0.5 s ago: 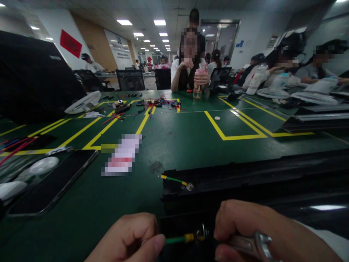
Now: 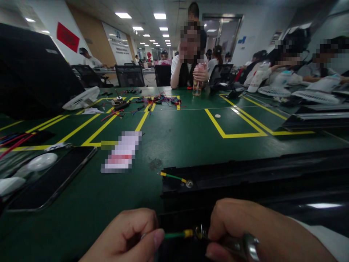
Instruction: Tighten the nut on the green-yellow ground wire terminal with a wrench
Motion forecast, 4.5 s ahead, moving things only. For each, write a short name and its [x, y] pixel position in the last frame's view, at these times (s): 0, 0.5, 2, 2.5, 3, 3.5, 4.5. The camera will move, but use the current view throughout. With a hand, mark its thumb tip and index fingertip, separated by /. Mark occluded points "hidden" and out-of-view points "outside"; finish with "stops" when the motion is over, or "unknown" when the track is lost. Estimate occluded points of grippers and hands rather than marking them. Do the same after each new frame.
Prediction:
silver open-end wrench: [233, 243] [226, 233] [241, 217] [234, 242] [230, 210] [240, 239] [240, 212]
right hand: [213, 243]/[218, 250] [215, 235]/[210, 247] [214, 226]/[221, 235] [216, 242]/[220, 252] [211, 223]/[214, 233] [214, 244]/[220, 252] [221, 214]/[223, 229]

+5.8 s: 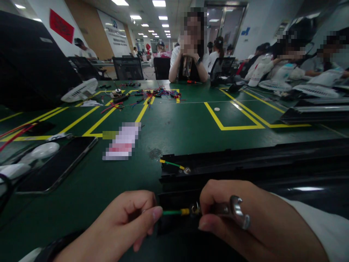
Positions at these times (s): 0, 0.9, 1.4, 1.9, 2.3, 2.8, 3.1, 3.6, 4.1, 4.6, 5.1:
silver open-end wrench: [225, 210] [231, 189] [216, 200] [227, 191] [224, 217] [223, 214] [219, 209] [232, 200] [220, 210] [230, 187] [218, 207]
right hand: [200, 215]/[209, 222] [207, 199]/[215, 212] [199, 208]/[201, 221] [207, 200]/[206, 214] [203, 221]/[207, 230] [203, 219]/[205, 229] [202, 216]/[202, 227] [206, 207]/[209, 218] [202, 218]/[204, 229] [207, 197]/[212, 208] [201, 220]/[200, 227]

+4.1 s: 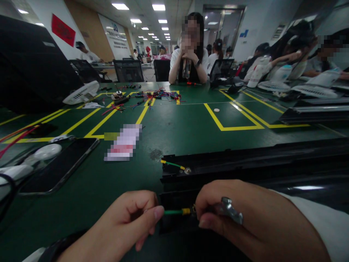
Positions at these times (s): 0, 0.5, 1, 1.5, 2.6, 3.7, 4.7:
silver open-end wrench: [221, 208] [230, 185] [218, 205] [223, 205] [222, 196] [229, 185] [230, 196]
right hand: [203, 216]/[205, 227] [208, 195]/[213, 207] [202, 218]/[201, 225] [207, 214]/[203, 227] [205, 207]/[205, 214] [210, 192]/[210, 205] [206, 203]/[205, 217]

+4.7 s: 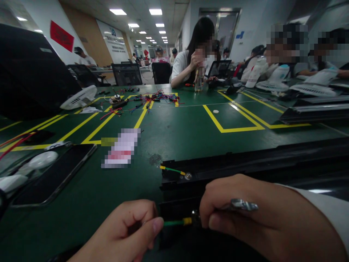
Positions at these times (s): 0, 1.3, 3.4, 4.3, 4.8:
silver open-end wrench: [233, 206] [222, 212] hidden [207, 158] [211, 162]
green-yellow ground wire: [173, 223] [173, 223] [164, 226] hidden hidden
left hand: [162, 219]/[144, 246] [162, 218]/[146, 247] [151, 203]/[146, 218] [158, 170]/[169, 165] [160, 179]/[167, 178]
right hand: [208, 215]/[208, 231] [203, 219]/[203, 234] unknown

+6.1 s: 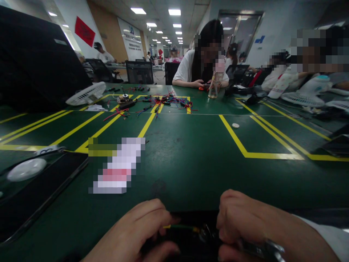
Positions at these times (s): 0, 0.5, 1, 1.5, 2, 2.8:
silver open-end wrench: [251, 247] [253, 246] [251, 243] [252, 241] [251, 234] [251, 233]
left hand: [168, 243]/[175, 239] [167, 240]/[177, 234] [167, 240]/[176, 236] [167, 238]/[177, 235] [167, 237]/[179, 229] [167, 234]/[180, 225]
right hand: [221, 252]/[236, 256] [225, 242]/[235, 257] [219, 248]/[235, 252] [222, 246]/[235, 251] [231, 231]/[226, 243] [236, 236]/[232, 237]

